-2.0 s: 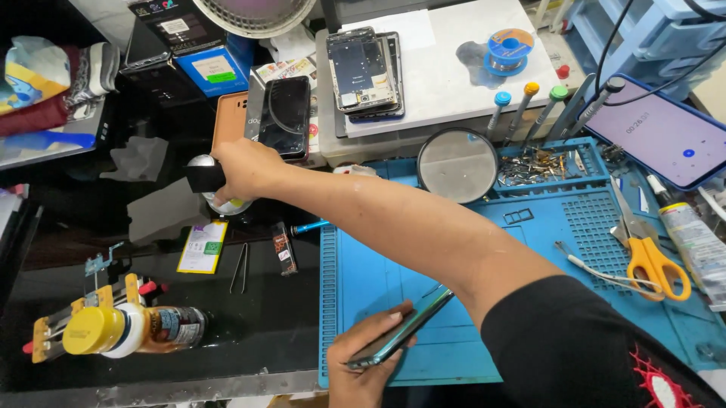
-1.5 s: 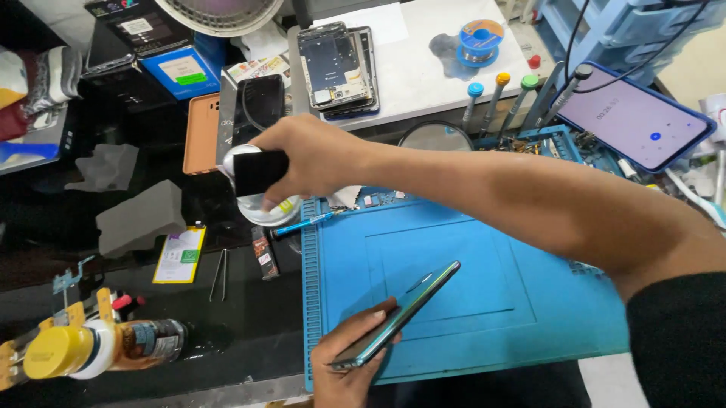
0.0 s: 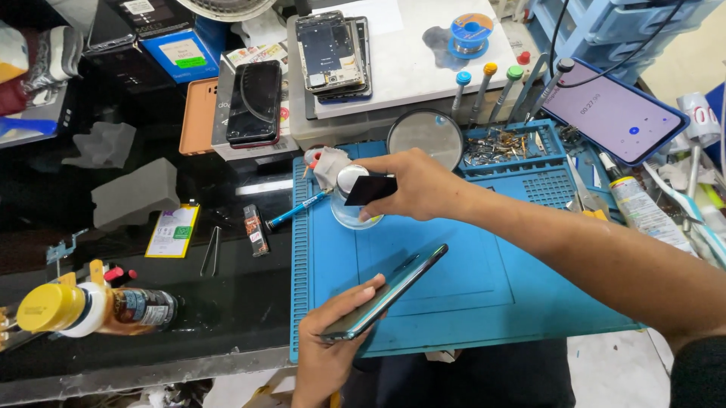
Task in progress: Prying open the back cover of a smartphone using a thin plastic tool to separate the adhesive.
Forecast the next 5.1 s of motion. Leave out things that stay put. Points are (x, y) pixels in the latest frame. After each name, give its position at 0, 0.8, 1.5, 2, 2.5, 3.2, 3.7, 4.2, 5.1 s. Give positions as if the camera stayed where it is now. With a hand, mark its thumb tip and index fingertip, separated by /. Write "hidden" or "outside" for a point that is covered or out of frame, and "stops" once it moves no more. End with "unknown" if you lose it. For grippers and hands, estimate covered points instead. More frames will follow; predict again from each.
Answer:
iridescent purple-blue smartphone: (385, 294) (402, 290) (413, 302) (432, 299) (438, 297) (435, 321) (416, 329) (415, 304) (419, 284)
thin black plastic pry sheet: (372, 189) (347, 172) (378, 128) (476, 225) (486, 227) (480, 229) (514, 213) (508, 225) (432, 107)
left hand: (375, 320)/(375, 289) (385, 316)/(394, 288) (397, 324)/(408, 303) (432, 342)/(432, 312) (415, 331)/(409, 296) (424, 286)/(434, 260) (407, 298)/(427, 272) (401, 280)/(413, 249) (416, 274)/(408, 242)
right hand: (364, 217)/(345, 172) (357, 202)/(334, 168) (370, 149)/(368, 140) (440, 246)/(441, 193) (448, 250)/(442, 199) (453, 229)/(436, 200) (481, 233)/(467, 186) (476, 239)/(466, 201) (422, 129)/(410, 107)

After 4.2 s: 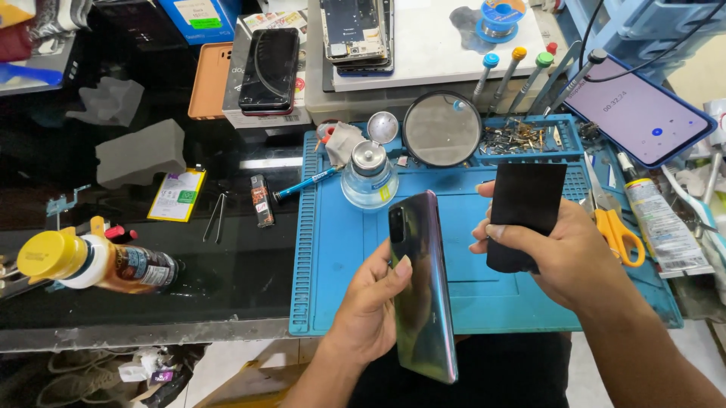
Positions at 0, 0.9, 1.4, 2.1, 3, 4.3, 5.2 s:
iridescent purple-blue smartphone: (422, 288) (427, 269) stops
thin black plastic pry sheet: (524, 216) (461, 86) (393, 93) (370, 95) (364, 96) (365, 99) (390, 101)
right hand: (491, 228)/(483, 190) (448, 108)/(437, 85) (384, 132)/(377, 119) (379, 141)/(398, 137) (379, 137)/(392, 140) (379, 138)/(394, 140) (376, 143)/(411, 148)

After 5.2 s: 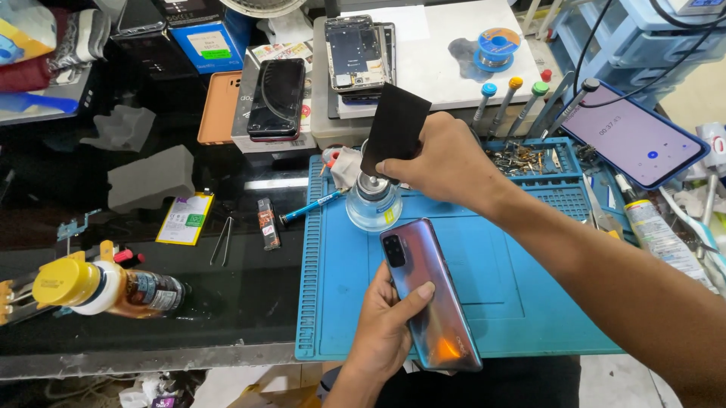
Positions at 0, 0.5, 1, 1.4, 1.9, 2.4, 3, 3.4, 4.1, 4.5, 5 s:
thin black plastic pry sheet: (394, 129) (383, 135) (387, 131) (384, 131) (382, 130) (366, 139) (366, 142) (370, 139) (374, 133) stops

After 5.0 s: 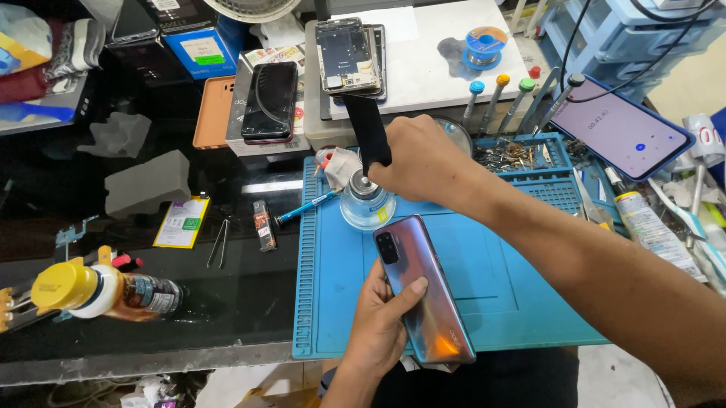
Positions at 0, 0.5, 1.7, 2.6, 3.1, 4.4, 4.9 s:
iridescent purple-blue smartphone: (423, 289) (422, 289) (420, 284) (421, 284) (425, 287) (405, 276) (410, 278)
thin black plastic pry sheet: (368, 133) (479, 158) (481, 211) (481, 212) (480, 202) (515, 275) (497, 254)
left hand: (422, 280)/(413, 247) (419, 282)/(406, 248) (424, 278)/(398, 237) (421, 278)/(398, 239) (429, 280)/(407, 238) (401, 267)/(380, 238) (411, 270)/(386, 238)
right hand: (381, 166)/(407, 167) (435, 194)/(440, 195) (437, 238)/(452, 261) (438, 240)/(459, 270) (440, 231)/(444, 242) (471, 306)/(481, 321) (455, 283)/(480, 304)

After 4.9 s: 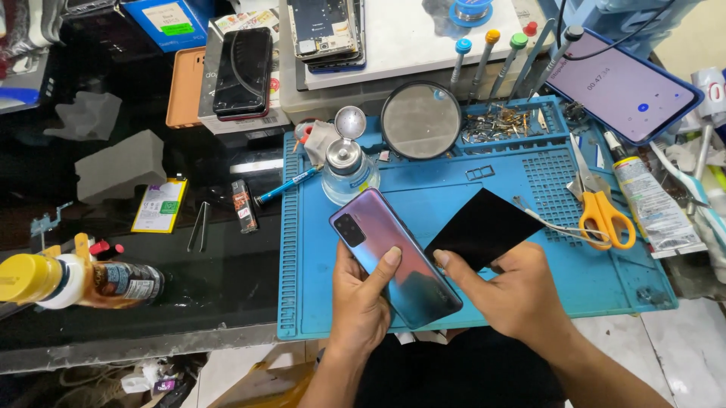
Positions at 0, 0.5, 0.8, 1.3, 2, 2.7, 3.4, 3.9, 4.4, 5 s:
iridescent purple-blue smartphone: (395, 258) (400, 261) (406, 267) (412, 271) (396, 261) (394, 259) (383, 254) (403, 259) (418, 251) (429, 248)
thin black plastic pry sheet: (483, 231) (486, 224) (481, 210) (478, 185) (476, 215) (498, 250) (509, 262) (530, 224) (526, 174) (376, 95)
left hand: (394, 251)/(370, 217) (398, 253)/(378, 221) (406, 259)/(385, 221) (414, 264)/(397, 223) (396, 253)/(376, 220) (391, 252)/(371, 219) (378, 247)/(353, 218) (404, 259)/(381, 240) (401, 263)/(378, 218) (409, 260)/(402, 236)
right hand: (440, 263)/(466, 284) (440, 254)/(455, 280) (435, 235)/(435, 239) (429, 208)/(431, 220) (431, 244)/(449, 267) (450, 280)/(460, 287) (463, 289)/(505, 327) (491, 230)/(486, 219) (477, 191)/(458, 224) (360, 142)/(390, 147)

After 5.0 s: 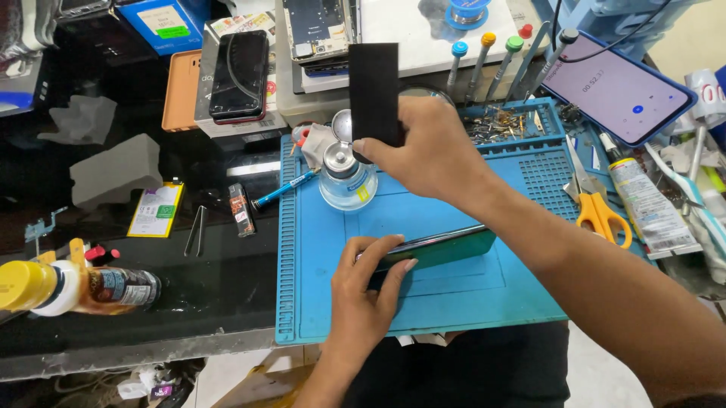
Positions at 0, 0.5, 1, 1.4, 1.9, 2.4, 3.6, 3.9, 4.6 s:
thin black plastic pry sheet: (374, 96) (337, 96) (357, 88) (504, 170) (502, 195) (496, 206) (469, 215) (457, 217) (472, 214)
right hand: (358, 143)/(389, 148) (352, 135)/(368, 139) (348, 137)/(369, 141) (486, 214)/(473, 198) (488, 222)/(481, 217) (487, 224)/(522, 241) (470, 226)/(462, 213) (462, 227)/(454, 217) (471, 236)/(471, 231)

